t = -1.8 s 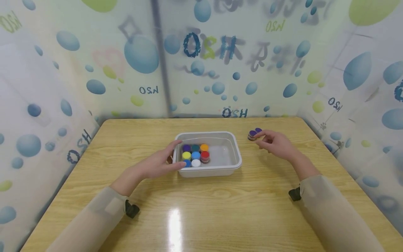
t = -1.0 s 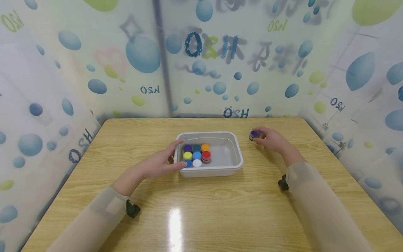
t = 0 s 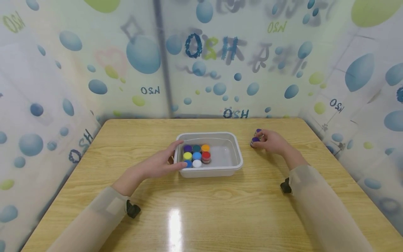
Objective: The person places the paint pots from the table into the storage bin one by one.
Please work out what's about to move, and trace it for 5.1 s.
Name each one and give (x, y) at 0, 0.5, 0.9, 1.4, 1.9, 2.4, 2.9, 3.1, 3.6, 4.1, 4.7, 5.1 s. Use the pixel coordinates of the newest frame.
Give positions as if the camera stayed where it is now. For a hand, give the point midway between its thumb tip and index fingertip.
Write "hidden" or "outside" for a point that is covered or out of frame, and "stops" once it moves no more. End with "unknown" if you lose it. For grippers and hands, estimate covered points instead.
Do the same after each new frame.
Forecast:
small paint pot with purple lid: (255, 142) (256, 136) (253, 135) (238, 141) (226, 148) (218, 154) (215, 157) (215, 157) (212, 161) (209, 161) stops
right hand: (251, 141) (252, 136) (248, 136) (235, 142) (224, 149) (215, 155) (211, 157) (210, 157) (207, 161) (204, 162) stops

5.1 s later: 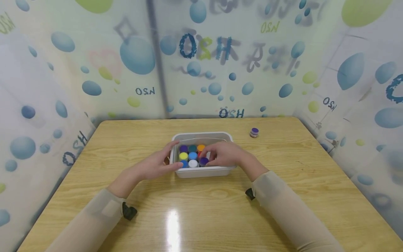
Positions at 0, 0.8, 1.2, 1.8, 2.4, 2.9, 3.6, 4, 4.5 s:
small paint pot with purple lid: (254, 132) (254, 132) (254, 132) (254, 132) (254, 132) (254, 132) (253, 132) (252, 137) (251, 143)
right hand: (200, 163) (200, 163) (201, 156) (228, 145) (255, 142) (256, 135) (250, 131) (249, 136) (248, 143)

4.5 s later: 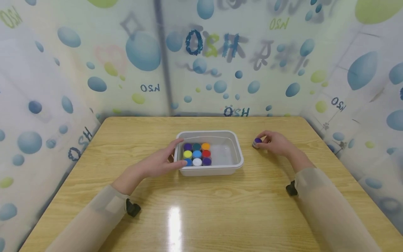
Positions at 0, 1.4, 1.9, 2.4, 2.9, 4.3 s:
small paint pot with purple lid: (257, 143) (237, 139) (226, 142) (216, 143) (217, 144) (217, 148)
right hand: (253, 143) (234, 140) (222, 143) (211, 144) (210, 145) (211, 147)

